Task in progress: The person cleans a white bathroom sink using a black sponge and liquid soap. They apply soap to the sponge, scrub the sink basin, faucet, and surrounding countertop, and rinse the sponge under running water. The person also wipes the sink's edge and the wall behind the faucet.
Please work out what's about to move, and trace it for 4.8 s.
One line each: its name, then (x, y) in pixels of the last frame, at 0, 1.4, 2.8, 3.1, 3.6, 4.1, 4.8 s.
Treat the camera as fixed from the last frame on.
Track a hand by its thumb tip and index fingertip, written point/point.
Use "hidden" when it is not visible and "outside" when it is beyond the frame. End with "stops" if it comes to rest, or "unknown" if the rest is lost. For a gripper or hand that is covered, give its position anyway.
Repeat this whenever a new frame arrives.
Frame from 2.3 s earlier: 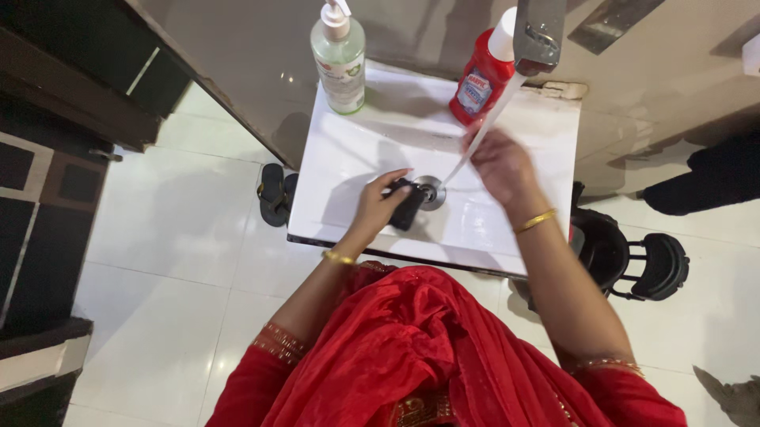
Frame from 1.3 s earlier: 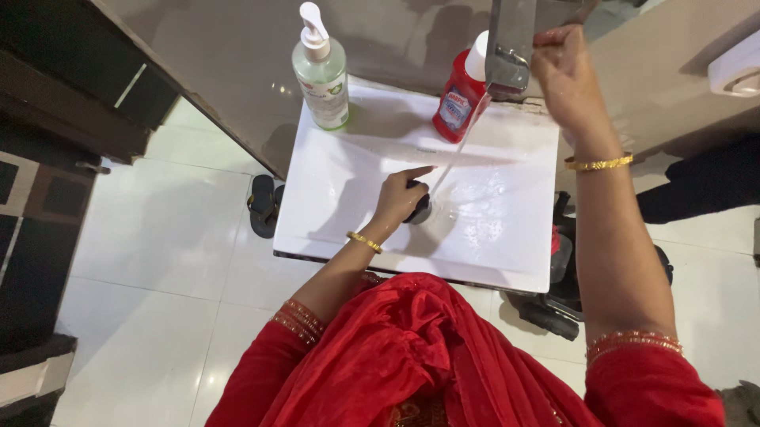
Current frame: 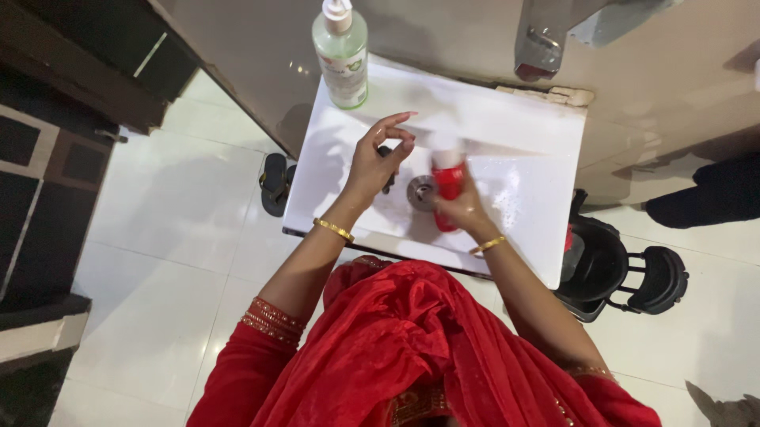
black sponge: (386, 167) (424, 146) (415, 151) (419, 141) (419, 143) (528, 57) (484, 171)
red cleaner bottle: (448, 193) (476, 81) (476, 81) (476, 81) (476, 81) (466, 86) (399, 192)
white bottle cap: (446, 155) (516, 18) (516, 18) (516, 18) (516, 18) (497, 30) (458, 168)
left hand: (413, 145)/(407, 121) (421, 143)/(424, 117) (409, 160)/(415, 157) (424, 152)/(424, 151) (417, 151)/(421, 145) (485, 113)/(446, 61) (387, 210)/(399, 194)
right hand: (429, 196)/(442, 158) (538, 69)/(569, 35) (421, 147)/(420, 134) (419, 124)/(408, 131) (421, 107)/(415, 140) (513, 21)/(516, 33) (456, 181)/(462, 145)

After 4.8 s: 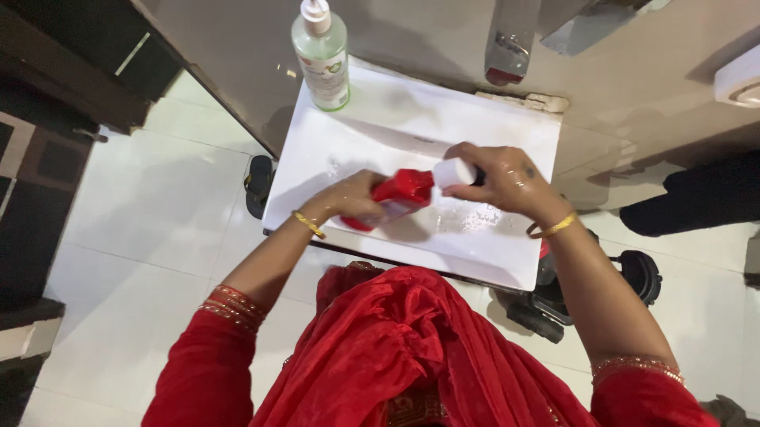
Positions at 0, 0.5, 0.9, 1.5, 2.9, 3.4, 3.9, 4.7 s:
black sponge: (479, 177) (422, 213) (447, 186) (436, 186) (459, 129) stops
red cleaner bottle: (392, 198) (388, 205) (391, 177) (359, 185) (421, 210) (426, 214) (431, 208) (439, 207)
white bottle cap: (452, 174) (405, 160) (372, 149) (372, 149) hidden (444, 165) (450, 161) (464, 150)
left hand: (379, 216)/(391, 200) (393, 220)/(408, 198) (379, 200)/(373, 186) (358, 183)/(361, 172) (428, 226)/(413, 146) (436, 224)/(436, 205) (436, 241)/(440, 217) (444, 239)/(439, 217)
right hand: (449, 188)/(454, 153) (415, 180)/(414, 203) (449, 173)/(441, 159) (443, 177)/(432, 160) (435, 159)/(413, 156) (450, 170)/(443, 150) (520, 106)/(476, 130) (438, 155)/(439, 142)

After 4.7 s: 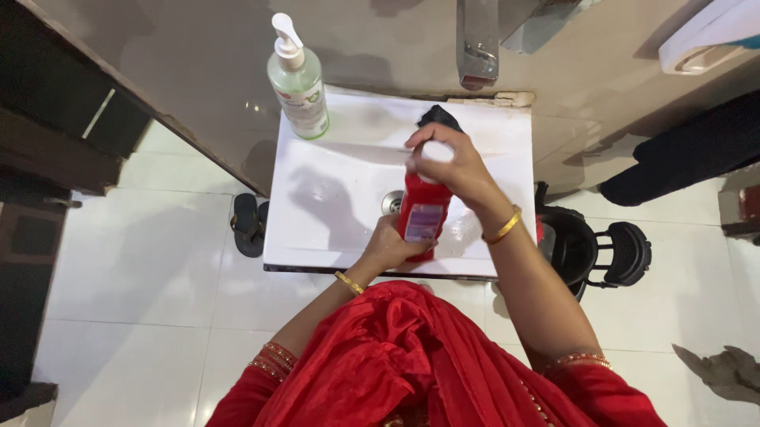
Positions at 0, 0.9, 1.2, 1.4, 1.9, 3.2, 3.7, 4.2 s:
red cleaner bottle: (424, 213) (428, 223) (418, 244) (427, 247) (628, 265) (582, 254) (575, 265) (575, 265)
white bottle cap: (435, 157) (451, 196) (426, 225) (445, 237) (679, 290) (605, 269) (599, 276) (599, 276)
left hand: (433, 245)/(427, 224) (433, 253)/(424, 223) (428, 258)/(425, 245) (423, 266)/(418, 234) (499, 278)/(502, 220) (543, 273)/(544, 252) (524, 273)/(528, 256) (481, 269)/(482, 253)
right hand: (412, 164)/(412, 151) (447, 212)/(437, 177) (422, 249)/(418, 207) (418, 261)/(426, 209) (636, 267)/(658, 271) (579, 274)/(598, 270) (578, 276)/(578, 269) (521, 250)/(535, 255)

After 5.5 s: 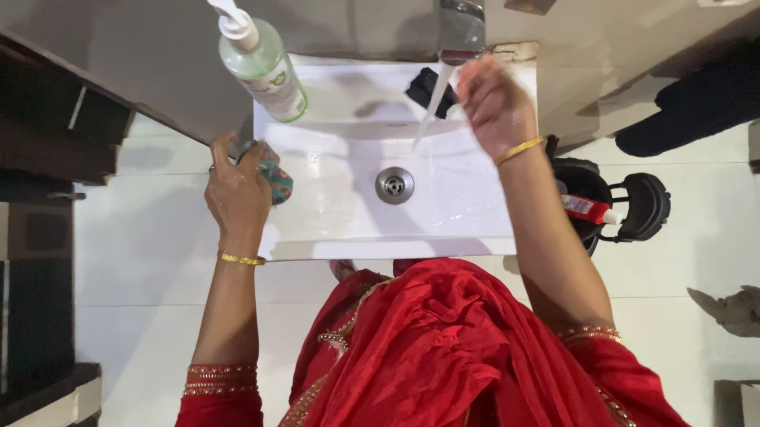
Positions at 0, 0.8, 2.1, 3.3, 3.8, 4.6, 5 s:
black sponge: (430, 91) (430, 91) (449, 56) (378, 38) (482, 56) (448, 90) (431, 106)
green soap pump bottle: (265, 71) (288, 60) (240, 77) (265, 101) (287, 105) (319, 133) (289, 144)
teal patterned cloth: (268, 176) (234, 164) (297, 173) (238, 171) (252, 193) (270, 199) (280, 207)
left hand: (255, 171)/(262, 144) (327, 120)/(245, 44) (307, 117)/(278, 106) (311, 142)/(277, 123) (329, 143)/(305, 117) (347, 165)/(321, 138) (333, 171)/(296, 156)
right hand: (498, 61)/(480, 67) (567, 3)/(579, 4) (436, 81)/(454, 52) (354, 84)/(364, 41) (447, 81)/(476, 56) (533, 90)/(583, 63) (422, 147)/(426, 102)

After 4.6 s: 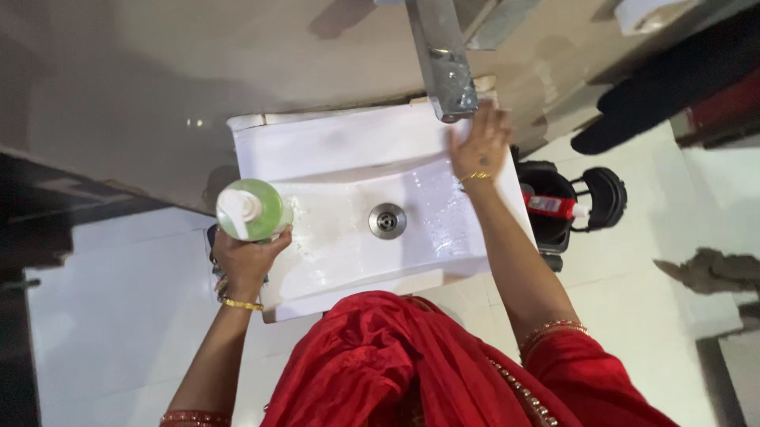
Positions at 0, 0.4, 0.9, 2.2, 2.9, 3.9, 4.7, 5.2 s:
black sponge: (371, 143) (358, 159) (269, 172) (323, 169) (363, 183) (483, 190) (339, 178) (334, 182)
green soap pump bottle: (252, 211) (226, 224) (219, 225) (224, 200) (309, 116) (291, 110) stops
teal patterned cloth: (221, 275) (231, 280) (242, 286) (223, 270) (237, 178) (235, 176) (232, 179) (230, 181)
left hand: (289, 229)/(259, 209) (278, 237)/(240, 229) (251, 252)/(240, 228) (248, 225)/(235, 202) (324, 148)/(293, 98) (320, 148)/(273, 99) stops
right hand: (447, 127)/(482, 98) (362, 194)/(356, 154) (288, 189)/(265, 171) (331, 199)/(319, 179) (380, 211)/(375, 208) (481, 207)/(479, 203) (331, 196)/(336, 179) (327, 204)/(332, 190)

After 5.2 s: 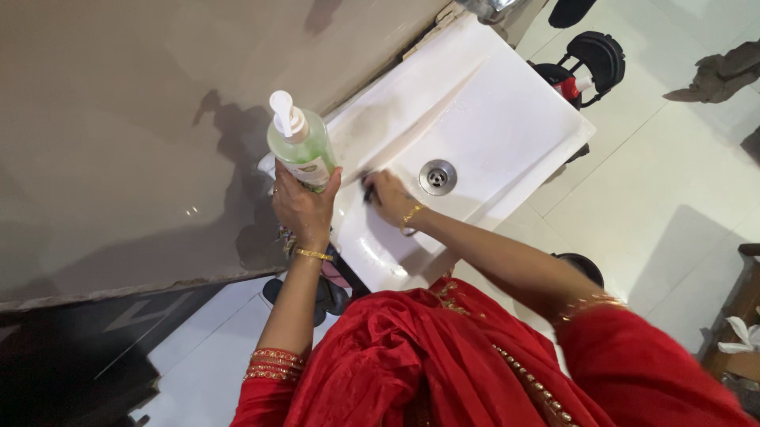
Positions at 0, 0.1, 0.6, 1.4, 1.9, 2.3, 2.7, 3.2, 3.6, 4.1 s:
black sponge: (370, 191) (389, 217) (436, 173) (427, 171) (424, 181) (361, 218) (412, 143) (542, 72) (455, 222) (408, 259)
right hand: (374, 213)/(371, 199) (399, 232)/(394, 223) (441, 205)/(444, 208) (426, 175)/(438, 167) (432, 180)/(433, 175) (378, 225)/(370, 214) (382, 180)/(403, 145) (490, 122)/(533, 73) (421, 233)/(429, 230) (413, 264)/(420, 259)

